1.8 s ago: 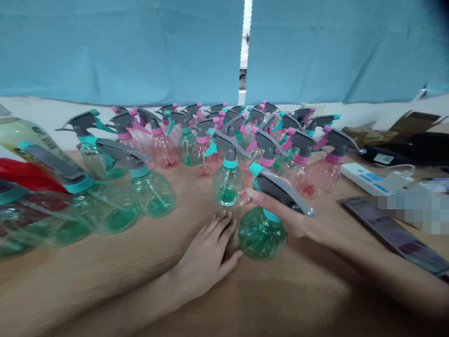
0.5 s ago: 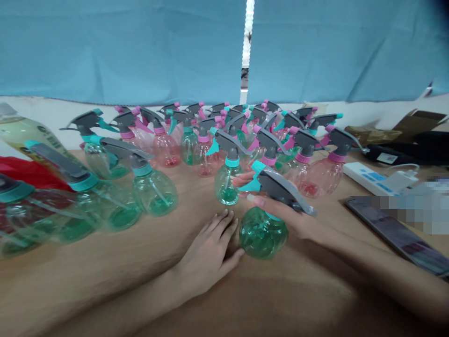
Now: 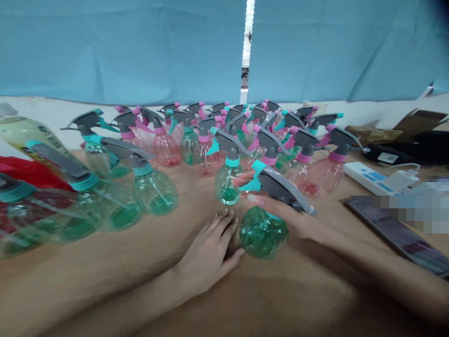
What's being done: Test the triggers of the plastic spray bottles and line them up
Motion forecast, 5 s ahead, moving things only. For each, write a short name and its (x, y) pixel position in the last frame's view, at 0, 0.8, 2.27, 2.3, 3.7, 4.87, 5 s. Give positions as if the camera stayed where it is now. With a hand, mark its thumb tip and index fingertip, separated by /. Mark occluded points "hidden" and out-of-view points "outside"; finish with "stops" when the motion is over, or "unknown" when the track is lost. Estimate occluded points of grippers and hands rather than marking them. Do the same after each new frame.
right hand: (250, 200)/(242, 185) (251, 200)/(242, 189) (253, 200)/(243, 188) (253, 200)/(243, 188) (252, 201)/(242, 188) (252, 194)/(255, 205) (251, 198)/(247, 196)

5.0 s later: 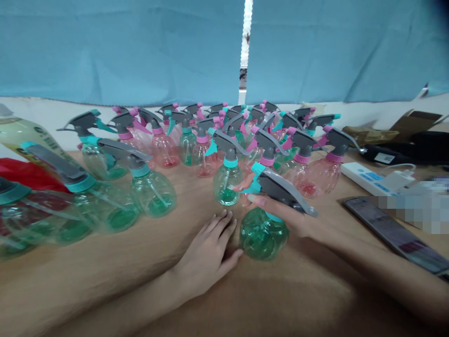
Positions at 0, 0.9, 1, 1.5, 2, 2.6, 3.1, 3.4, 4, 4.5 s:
green spray bottle with teal trigger: (267, 219) (269, 219) (269, 220) (269, 220) (270, 219) (271, 223) (265, 226) (265, 226) (214, 222) (183, 193)
left hand: (241, 252)/(237, 222) (241, 252)/(236, 222) (241, 252)/(237, 222) (241, 251)/(236, 222) (241, 251)/(236, 222) (241, 250)/(236, 222) (237, 250)/(234, 225) (222, 268)/(219, 240) (176, 297)/(180, 263) (174, 298)/(180, 263)
right hand: (249, 199)/(245, 197) (251, 201)/(242, 190) (250, 201)/(241, 190) (250, 201)/(242, 192) (250, 199)/(246, 198) (252, 201)/(245, 198) (251, 205)/(260, 211) (261, 237)/(269, 216) (207, 245)/(220, 208) (172, 205)/(189, 174)

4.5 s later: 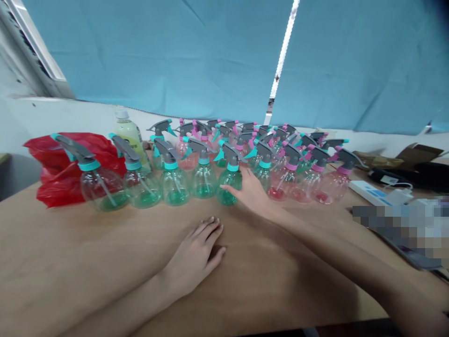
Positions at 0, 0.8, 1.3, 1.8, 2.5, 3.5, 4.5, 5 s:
green spray bottle with teal trigger: (230, 179) (230, 170) (231, 168) stops
green spray bottle with teal trigger: (262, 170) (262, 170) (262, 170) (262, 170) (262, 170) (262, 170) (259, 168) (279, 202)
pink spray bottle with pink trigger: (286, 175) (286, 175) (286, 175) (286, 175) (292, 167) (306, 169) stops
pink spray bottle with pink trigger: (311, 177) (311, 177) (311, 177) (311, 177) (316, 174) (330, 173) stops
pink spray bottle with pink trigger: (337, 179) (337, 179) (337, 179) (337, 179) (340, 177) (357, 176) stops
left hand: (224, 248)/(225, 228) (237, 234)/(238, 218) (240, 232)/(242, 216) (254, 214)/(260, 203) (264, 189)/(268, 176) (246, 206)/(252, 194) (245, 207)/(251, 195) (274, 227)/(266, 191)
right hand: (223, 186)/(234, 166) (224, 176)/(234, 161) (229, 182)/(236, 160) (286, 192)/(282, 190) (277, 185)/(269, 179) (256, 188)/(264, 167) (254, 165)/(256, 164) (277, 201)/(271, 183)

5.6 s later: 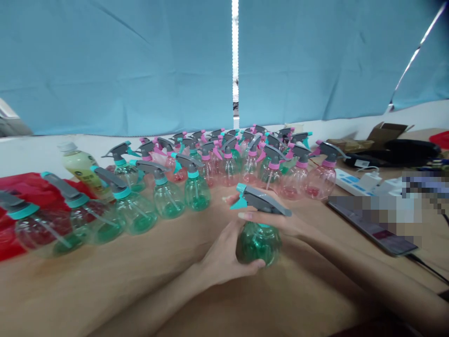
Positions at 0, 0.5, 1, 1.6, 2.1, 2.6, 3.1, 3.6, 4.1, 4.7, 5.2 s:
green spray bottle with teal trigger: (259, 232) (260, 230) (256, 224) (245, 210) (245, 210) (245, 210) (246, 210) (250, 214) (247, 212) stops
left hand: (264, 264)/(256, 215) (236, 260)/(233, 219) (232, 254)/(232, 222) (229, 243)/(225, 221) stops
right hand: (241, 220)/(231, 202) (246, 211)/(240, 209) (247, 204)/(244, 210) (235, 197)/(227, 191) (236, 197)/(226, 187) (235, 197)/(226, 183) (235, 197)/(227, 186) (240, 197)/(240, 205) (237, 200)/(232, 194) stops

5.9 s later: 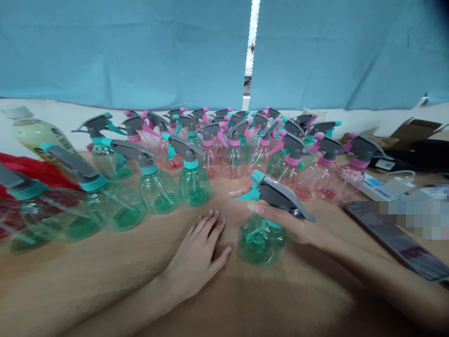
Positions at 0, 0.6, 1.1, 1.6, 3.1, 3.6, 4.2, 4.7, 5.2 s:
right hand: (248, 210)/(242, 201) (257, 200)/(260, 210) (250, 207)/(241, 196) (253, 205)/(239, 185) (257, 212)/(247, 204) unknown

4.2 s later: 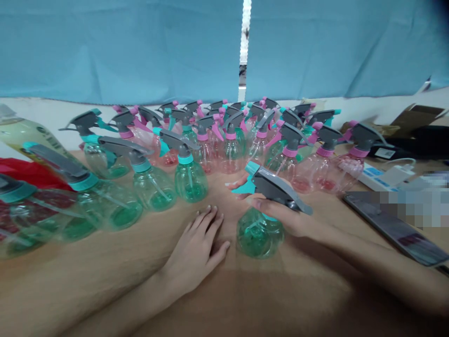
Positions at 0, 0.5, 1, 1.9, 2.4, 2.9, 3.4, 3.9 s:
green spray bottle with teal trigger: (262, 217) (262, 218) (263, 217) (264, 218) (264, 218) (259, 218) (251, 204) (226, 171)
right hand: (248, 201)/(233, 187) (248, 201)/(232, 185) (254, 206)/(235, 188) (255, 207)/(246, 200) (249, 200)/(232, 181) (247, 218)/(248, 199) (251, 232)/(255, 188) (217, 183)/(230, 161)

